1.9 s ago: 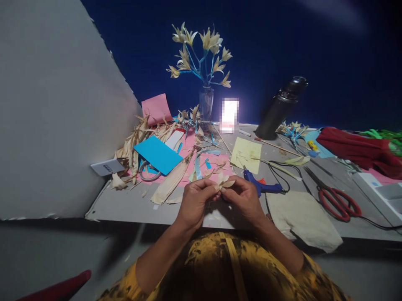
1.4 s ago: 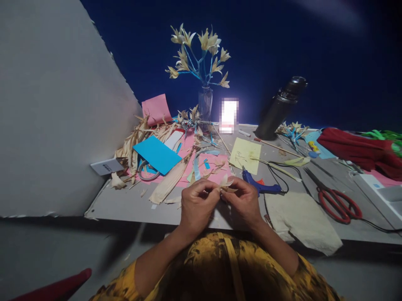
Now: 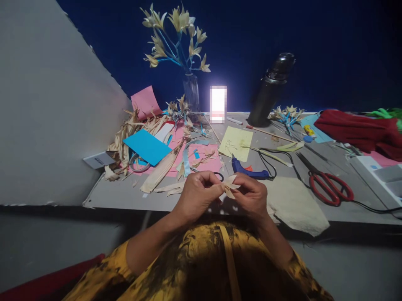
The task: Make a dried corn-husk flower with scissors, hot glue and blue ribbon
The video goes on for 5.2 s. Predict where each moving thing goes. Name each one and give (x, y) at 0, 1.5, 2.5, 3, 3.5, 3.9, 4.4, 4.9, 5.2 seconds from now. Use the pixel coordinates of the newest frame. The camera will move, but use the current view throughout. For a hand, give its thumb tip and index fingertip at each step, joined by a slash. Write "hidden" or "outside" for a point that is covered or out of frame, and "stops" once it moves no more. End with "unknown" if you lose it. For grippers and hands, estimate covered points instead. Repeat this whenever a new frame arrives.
small corn-husk flower: (229, 186) (236, 180) (238, 173) (235, 172) (229, 174) (229, 178) (228, 174) (233, 174) (233, 174)
left hand: (225, 187)/(221, 192) (233, 185)/(231, 191) (231, 181)/(232, 181) (226, 178)/(230, 181) (221, 177)/(224, 182) (221, 179)/(223, 186) (220, 176)/(220, 183) (225, 173)/(226, 179) (225, 173)/(226, 179)
right hand: (228, 186)/(229, 190) (237, 186)/(238, 191) (232, 176)/(234, 182) (230, 178)/(231, 182) (227, 183)/(228, 181) (223, 182)/(224, 181) (224, 178)/(224, 180) (229, 177)/(229, 178) (230, 176)/(230, 180)

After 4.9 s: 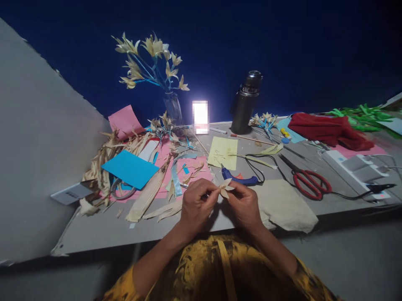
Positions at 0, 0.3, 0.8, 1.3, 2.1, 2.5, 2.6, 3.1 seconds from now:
small corn-husk flower: (225, 188) (224, 188) (225, 190) (226, 197) (230, 195) stops
left hand: (216, 189)/(218, 195) (217, 189)/(218, 195) (217, 193)/(220, 197) (226, 206)/(218, 208) (228, 200)/(220, 198) stops
right hand: (221, 192)/(221, 193) (222, 191)/(223, 195) (223, 195)/(224, 199) (222, 200)/(223, 205) (224, 199)/(222, 201) (222, 199)/(223, 205) (222, 199)/(222, 202) (223, 197)/(222, 201)

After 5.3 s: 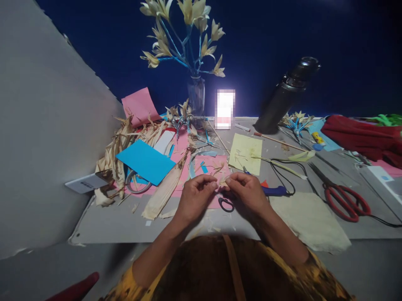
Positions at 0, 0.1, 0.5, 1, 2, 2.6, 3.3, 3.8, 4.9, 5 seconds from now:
small corn-husk flower: (222, 181) (221, 182) (217, 182) (216, 184) (198, 179) (191, 176) (217, 184) (216, 184) (216, 189) (215, 188)
left hand: (216, 184)/(216, 183) (219, 185)/(218, 186) (217, 186)/(215, 190) (219, 190)/(214, 189) (199, 182)/(192, 186) (194, 182)/(188, 185) (219, 184)/(213, 188) (219, 188)/(213, 191) (220, 192)/(212, 194) (220, 192)/(212, 195)

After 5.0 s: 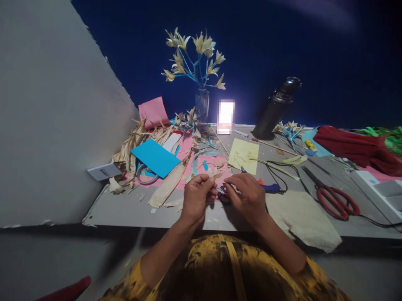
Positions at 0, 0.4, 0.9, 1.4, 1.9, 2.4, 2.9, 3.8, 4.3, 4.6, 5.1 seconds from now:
small corn-husk flower: (214, 176) (215, 176) (213, 179) (216, 179) (218, 181) (223, 184) (225, 183) (218, 180) (216, 181) (217, 181) (209, 180)
left hand: (218, 178)/(211, 183) (220, 180)/(215, 183) (217, 181)/(211, 184) (221, 185)/(218, 187) (224, 188)/(220, 189) (227, 192)/(223, 194) (227, 192)/(222, 194) (221, 186)/(217, 191) (218, 185)/(215, 187) (219, 185)/(215, 189) (216, 186)/(210, 189)
right hand: (227, 183)/(223, 185) (226, 183)/(227, 183) (221, 182)/(224, 184) (219, 182)/(222, 183) (221, 185)/(224, 185) (224, 188)/(227, 185) (224, 188)/(228, 188) (220, 184)/(222, 190) (217, 186)/(220, 187) (218, 185)/(219, 189) (221, 181)/(222, 186)

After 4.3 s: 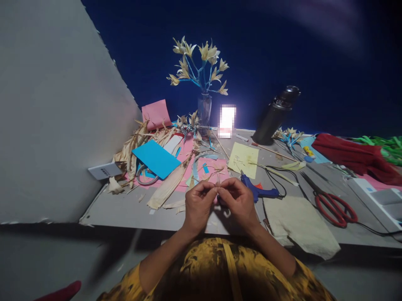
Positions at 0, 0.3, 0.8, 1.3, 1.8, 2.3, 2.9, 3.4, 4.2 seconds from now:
small corn-husk flower: (217, 183) (218, 184) (210, 182) (191, 186) (152, 190) (158, 185) (192, 191) (211, 185) (225, 192)
left hand: (219, 188)/(216, 190) (220, 188)/(216, 192) (217, 189)/(211, 191) (198, 193)/(194, 195) (160, 197)/(157, 205) (163, 192)/(161, 197) (197, 190)/(194, 191) (215, 192)/(209, 192) (229, 200)/(225, 199)
right hand: (218, 188)/(221, 190) (219, 187)/(220, 191) (222, 184)/(223, 189) (213, 180)/(215, 187) (221, 182)/(220, 184) (204, 188)/(205, 188) (207, 193)/(204, 194) (221, 192)/(220, 192) (228, 192)/(226, 194)

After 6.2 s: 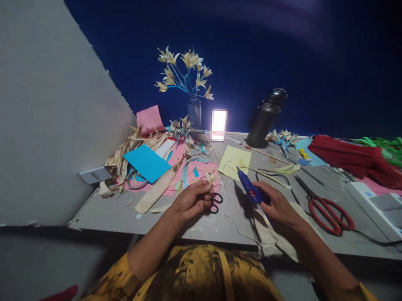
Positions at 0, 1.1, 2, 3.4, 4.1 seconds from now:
small corn-husk flower: (210, 178) (222, 188) (221, 189) (202, 180) (202, 179)
blue hot glue gun: (251, 189) (251, 205) (250, 205) (231, 205) (239, 186)
left hand: (213, 187)/(208, 187) (220, 194)/(218, 195) (220, 195)/(218, 196) (203, 189)/(200, 190) (204, 187)/(200, 189)
right hand: (256, 198)/(249, 188) (249, 220)/(247, 210) (251, 216)/(250, 213) (246, 213)/(234, 204) (250, 193)/(243, 186)

